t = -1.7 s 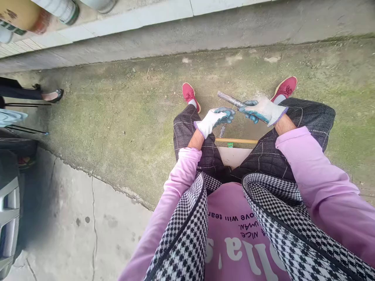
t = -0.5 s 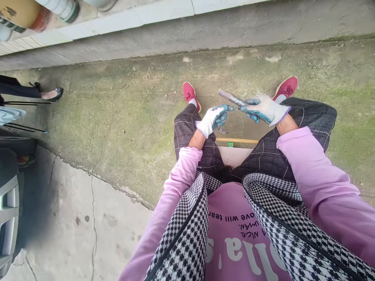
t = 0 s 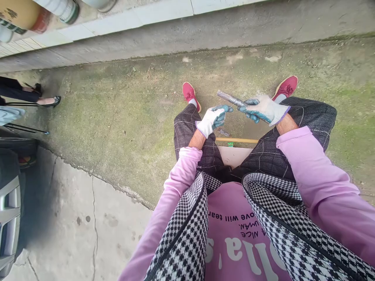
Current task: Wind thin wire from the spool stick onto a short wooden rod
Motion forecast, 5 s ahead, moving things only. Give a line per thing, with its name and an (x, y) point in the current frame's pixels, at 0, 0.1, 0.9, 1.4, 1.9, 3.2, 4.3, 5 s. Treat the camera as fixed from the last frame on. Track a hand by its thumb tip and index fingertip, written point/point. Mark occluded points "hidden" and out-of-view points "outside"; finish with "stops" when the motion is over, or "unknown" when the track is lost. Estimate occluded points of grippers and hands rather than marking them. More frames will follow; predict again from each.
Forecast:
wooden rod with a band of wound wire: (241, 104) (241, 104) (240, 105) (241, 105) (241, 104) (246, 119) (243, 129) (241, 107)
left hand: (232, 98)/(232, 107) (232, 98)/(232, 107) (235, 111)/(229, 113) (231, 114)/(228, 115) (233, 111)/(234, 112) unknown
right hand: (235, 112)/(242, 111) (234, 112)/(242, 111) (233, 113)/(241, 112) (232, 113)/(242, 112) (231, 111)/(242, 110) (245, 123)/(249, 123) (242, 137)/(249, 133) (235, 115)/(244, 114)

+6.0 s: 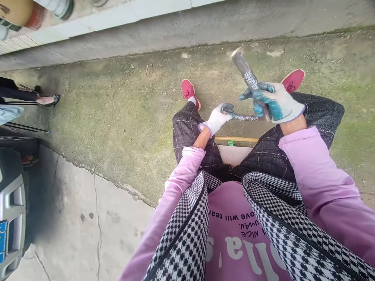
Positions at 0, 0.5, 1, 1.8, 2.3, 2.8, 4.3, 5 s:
wooden rod with a band of wound wire: (253, 85) (263, 81) (258, 86) (243, 91) (240, 100) (241, 118) (241, 124) (234, 110)
wire-wrapped spool stick: (243, 118) (232, 96) (246, 122) (246, 147) stops
left hand: (233, 116)/(233, 108) (215, 99)/(210, 97) (215, 95)/(215, 98) (242, 113)/(237, 114) (228, 113)/(227, 114) (229, 116)/(227, 119) (235, 122)/(228, 123) (230, 109)/(230, 105)
right hand: (243, 95)/(247, 96) (261, 93)/(257, 96) (254, 94)/(252, 98) (233, 99)/(245, 100) (234, 111)/(242, 110) (236, 125)/(246, 120) (244, 128)/(248, 126) (224, 117)/(236, 118)

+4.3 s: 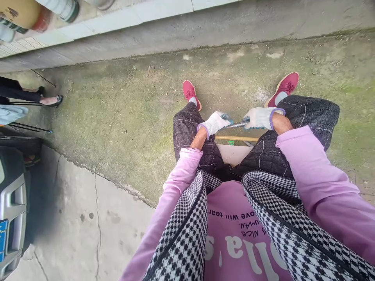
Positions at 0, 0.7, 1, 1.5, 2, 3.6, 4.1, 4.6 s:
wooden rod with a band of wound wire: (241, 124) (235, 110) (235, 110) (235, 105) (237, 105) (235, 107) stops
left hand: (235, 122)/(229, 123) (230, 109)/(231, 105) (232, 107)/(232, 103) (230, 105)/(223, 105) (230, 108)/(229, 109) (222, 111)/(224, 107) (222, 109)/(222, 108) unknown
right hand: (245, 128)/(248, 126) (224, 116)/(237, 117) (225, 115)/(236, 116) (228, 109)/(235, 113) (227, 106)/(236, 110) (229, 112)/(236, 113) stops

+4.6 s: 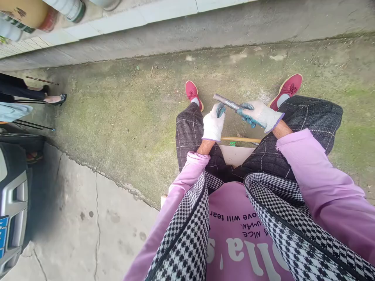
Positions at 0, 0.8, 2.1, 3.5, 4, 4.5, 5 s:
wooden rod with a band of wound wire: (237, 108) (238, 106) (247, 109) (248, 106) (242, 116) (248, 123) (245, 110)
right hand: (233, 113)/(238, 114) (235, 112)/(237, 113) (240, 115)/(250, 112) (247, 114)/(248, 114) (241, 124)/(248, 121) (249, 127)/(252, 127) (245, 115)/(246, 115)

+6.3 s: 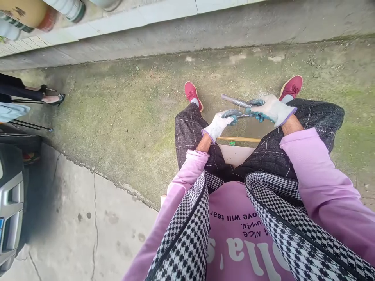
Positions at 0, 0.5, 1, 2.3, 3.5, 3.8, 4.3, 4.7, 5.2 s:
wooden rod with a band of wound wire: (246, 105) (242, 125) (246, 116) hidden (246, 127) (246, 111) (243, 117) (245, 126) (244, 111)
left hand: (238, 119)/(238, 115) (232, 116)/(229, 115) (233, 117)/(233, 117) (235, 118)/(232, 119) unknown
right hand: (243, 112)/(246, 112) (244, 132)/(249, 129) (245, 123)/(251, 120) unknown

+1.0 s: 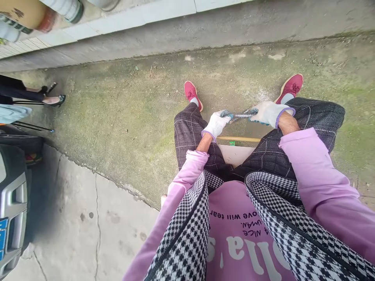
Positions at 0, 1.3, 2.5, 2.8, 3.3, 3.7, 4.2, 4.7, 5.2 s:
wooden rod with a band of wound wire: (246, 116) hidden (246, 126) (246, 110) (242, 116) (245, 126) (244, 110) (244, 118) (247, 118)

